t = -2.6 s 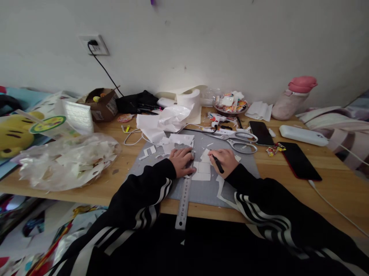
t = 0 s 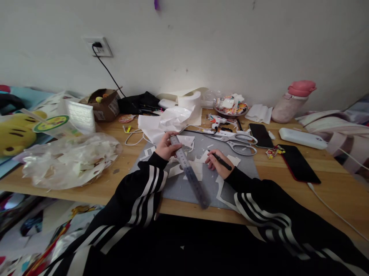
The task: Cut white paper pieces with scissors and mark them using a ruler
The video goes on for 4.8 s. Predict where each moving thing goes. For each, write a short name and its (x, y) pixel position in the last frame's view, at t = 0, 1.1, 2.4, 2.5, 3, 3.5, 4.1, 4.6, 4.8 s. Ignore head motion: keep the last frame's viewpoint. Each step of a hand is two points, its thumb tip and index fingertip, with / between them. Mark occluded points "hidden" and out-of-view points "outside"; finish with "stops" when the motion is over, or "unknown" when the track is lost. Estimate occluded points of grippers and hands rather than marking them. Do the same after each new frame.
steel ruler: (189, 170) (206, 163) (201, 170) stops
black pen: (219, 159) (237, 151) (220, 160) stops
left hand: (184, 144)/(177, 134) (191, 166)/(180, 170) (191, 168)/(181, 166) (191, 169)/(181, 166) (191, 170)/(179, 168) (191, 169)/(179, 170) stops
right hand: (208, 155)/(208, 156) (230, 145)/(228, 144) (212, 158)/(210, 158) stops

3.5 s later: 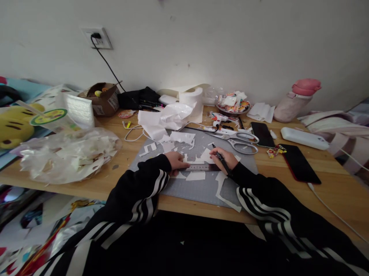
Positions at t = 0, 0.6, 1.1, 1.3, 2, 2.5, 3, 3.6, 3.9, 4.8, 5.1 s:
black pen: (221, 158) (221, 158) (220, 159) (220, 159) (221, 160) (221, 156) (214, 156) (217, 154) (217, 154) (213, 157) (212, 157)
right hand: (212, 156)/(210, 156) (212, 157)/(210, 156) (211, 158)/(209, 156) (211, 157)/(209, 156) (211, 157)/(209, 156) (209, 150)/(204, 150) (200, 154)/(205, 157) (205, 150)/(208, 155) (204, 150)/(207, 155) (199, 156)/(204, 159) (198, 157)/(204, 159)

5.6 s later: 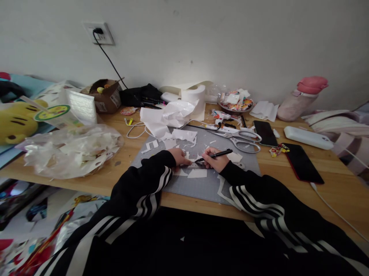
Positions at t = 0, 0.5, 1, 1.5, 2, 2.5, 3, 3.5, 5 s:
black pen: (214, 156) (214, 156) (222, 154) (224, 153) (226, 151) (227, 150) (225, 153) stops
right hand: (200, 155)/(205, 157) (201, 155)/(207, 158) (210, 154)/(214, 156) (212, 154)/(216, 156) (213, 151)/(218, 154) (215, 148)/(219, 152) (213, 151)/(217, 153) (211, 151)/(215, 154) (211, 152)/(214, 156)

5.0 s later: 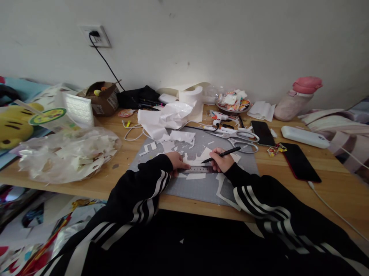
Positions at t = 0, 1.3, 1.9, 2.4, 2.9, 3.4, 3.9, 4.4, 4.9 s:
black pen: (221, 155) (215, 154) (213, 156) (212, 157) (212, 158) (217, 157) (221, 156) (222, 155) (224, 154)
right hand: (209, 153)/(212, 157) (202, 152)/(206, 157) (200, 155)/(204, 159) (200, 156)/(203, 159) (199, 158)/(204, 160) (204, 158)/(208, 161) (210, 157)/(213, 160) (211, 157)/(214, 159) (211, 154)/(215, 158)

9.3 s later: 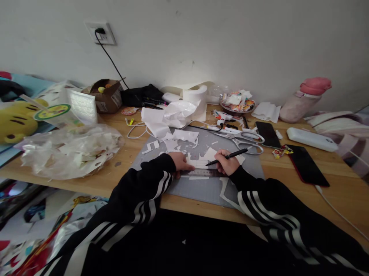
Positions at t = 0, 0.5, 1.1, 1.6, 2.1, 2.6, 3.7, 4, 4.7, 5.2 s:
black pen: (227, 157) (227, 157) (227, 157) (225, 157) (226, 157) (225, 156) (221, 159) (218, 160) stops
right hand: (215, 156)/(217, 160) (213, 155)/(217, 160) (213, 155)/(216, 160) (212, 155)/(215, 158) (212, 155)/(215, 159) (211, 154)/(214, 157) (207, 157)/(211, 160) (203, 160)/(208, 163) stops

